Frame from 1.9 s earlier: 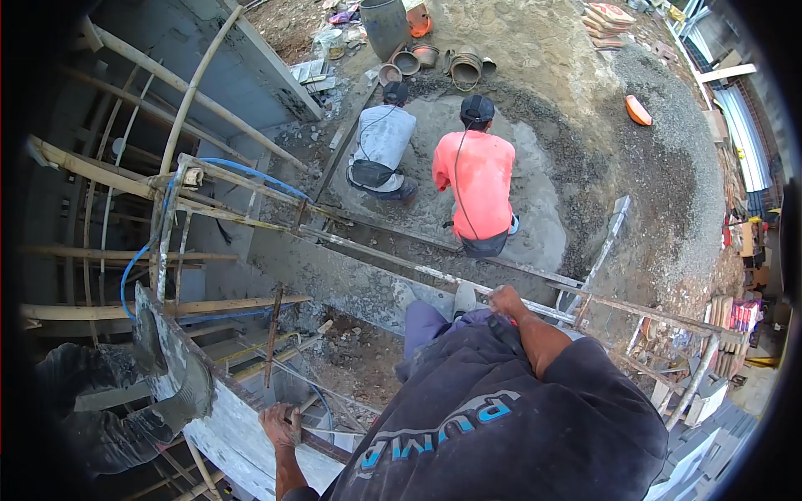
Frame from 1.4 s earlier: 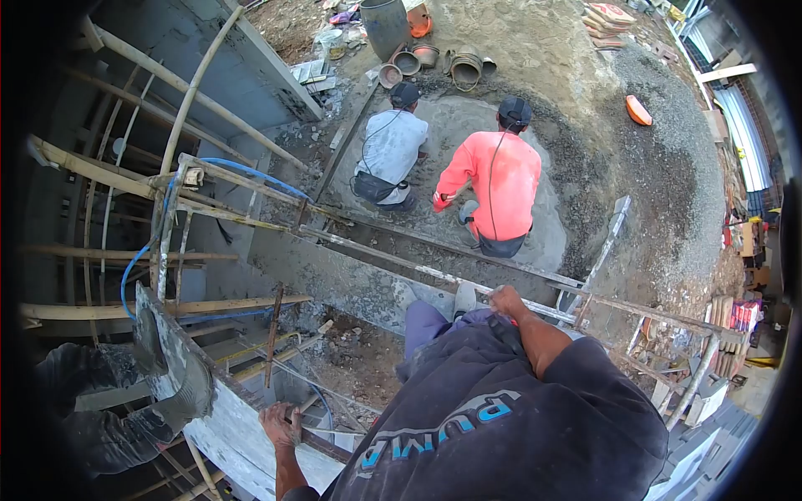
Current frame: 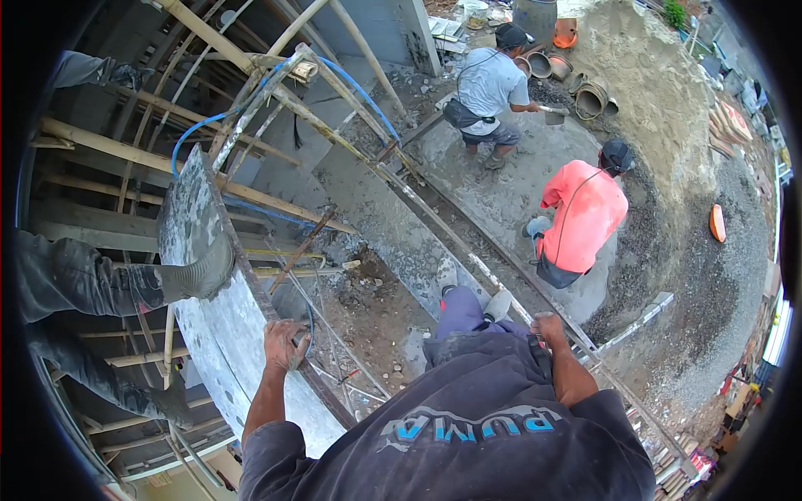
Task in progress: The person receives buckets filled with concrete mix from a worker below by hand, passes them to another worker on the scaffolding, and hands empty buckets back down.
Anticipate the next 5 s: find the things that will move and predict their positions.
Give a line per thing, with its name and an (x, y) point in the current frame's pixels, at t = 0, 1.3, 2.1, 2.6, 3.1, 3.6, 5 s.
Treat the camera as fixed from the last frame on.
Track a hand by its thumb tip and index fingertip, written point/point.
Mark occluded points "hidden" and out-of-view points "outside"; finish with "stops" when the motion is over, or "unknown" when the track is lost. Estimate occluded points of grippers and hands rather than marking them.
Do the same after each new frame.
left hand: (309, 338)/(302, 329) (307, 339)/(300, 329) (306, 338)/(300, 329) (305, 338)/(301, 329) (305, 339)/(300, 327) (305, 339)/(299, 327) (385, 178)/(378, 176)
right hand: (537, 316)/(533, 320) (536, 317)/(534, 320) (534, 315)/(532, 319) (532, 313)/(531, 318) (530, 312)/(528, 317) (530, 310)/(528, 320) (445, 233)/(446, 241)

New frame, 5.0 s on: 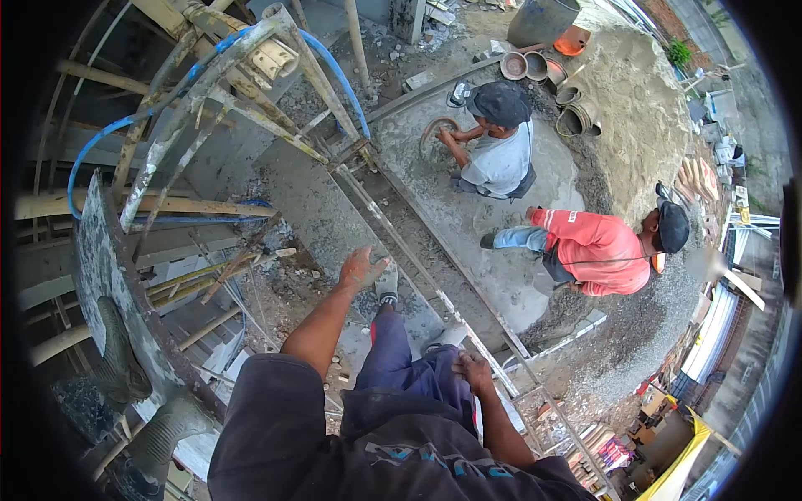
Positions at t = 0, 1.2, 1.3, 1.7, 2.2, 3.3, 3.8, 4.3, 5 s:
cement-stained pinkish bucket: (440, 142) (422, 217) (426, 233) (461, 331) outside hidden hidden hidden hidden
left hand: (385, 263)/(369, 247) (439, 240)/(433, 233) (439, 255)/(433, 247) (438, 334)/(425, 314) unknown
right hand: (462, 354)/(458, 356) (437, 356)/(433, 361) (438, 356)/(434, 361) (455, 367)/(451, 368) (449, 432)/(403, 390) (507, 366)/(505, 368) (509, 368)/(507, 367) (507, 378)/(503, 377) (469, 360)/(466, 359)

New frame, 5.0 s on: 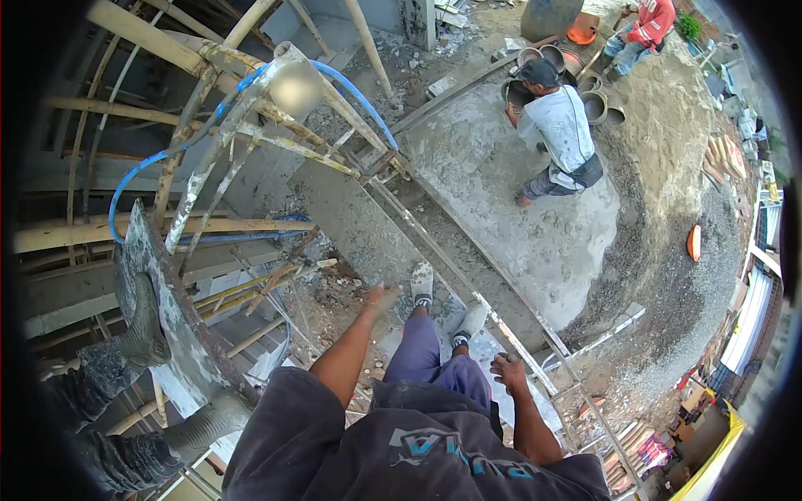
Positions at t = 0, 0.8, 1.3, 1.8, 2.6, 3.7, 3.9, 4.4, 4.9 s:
cement-coated orange bucket with yellow handle: (518, 95) (518, 95) (518, 95) (490, 203) (522, 248) (135, 375) (129, 378) hidden hidden
left hand: (400, 288)/(393, 289) (427, 239)/(417, 235) (455, 221)/(442, 210) (483, 219)/(484, 200) (479, 306)/(471, 295) unknown
right hand: (497, 357)/(496, 357) (462, 353)/(458, 357) (452, 370)/(449, 375) (457, 373)/(452, 378) (464, 372)/(460, 377) (533, 376)/(529, 380) (545, 368)/(541, 369) (548, 364)/(544, 365) (548, 379)/(542, 381)

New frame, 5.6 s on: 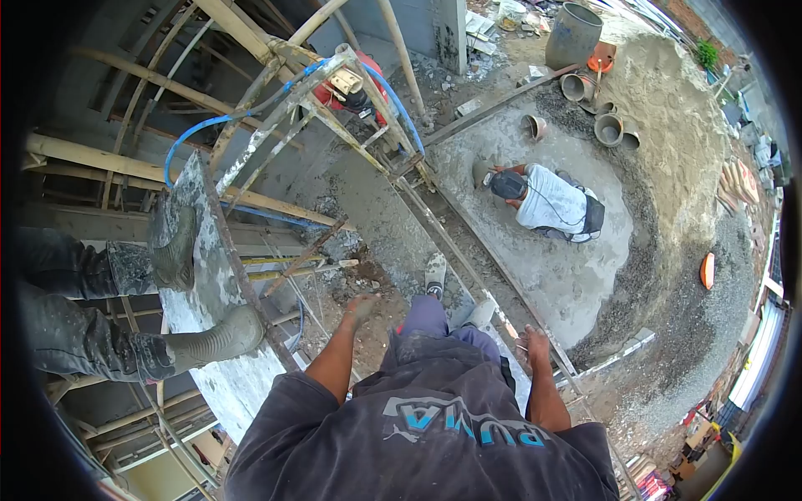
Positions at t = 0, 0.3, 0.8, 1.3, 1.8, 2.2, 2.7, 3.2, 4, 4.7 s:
cement-coated gray-brown bucket: (484, 174) (484, 174) (484, 174) (499, 175) (493, 173) (510, 161) (330, 203) (180, 210) hidden hidden
left hand: (380, 295)/(377, 301) (387, 287)/(385, 291) (418, 278)/(408, 272) (502, 225)/(506, 213) (485, 263)/(481, 263) (480, 263)/(465, 261) (38, 233)/(55, 287) unknown
right hand: (528, 327)/(526, 331) (532, 326)/(530, 330) (518, 341)/(516, 344) (465, 357)/(461, 363) (467, 359)/(462, 363) (475, 349)/(471, 354) (507, 330)/(503, 332) (525, 357)/(520, 362) (537, 350)/(532, 353) (548, 350)/(543, 352)

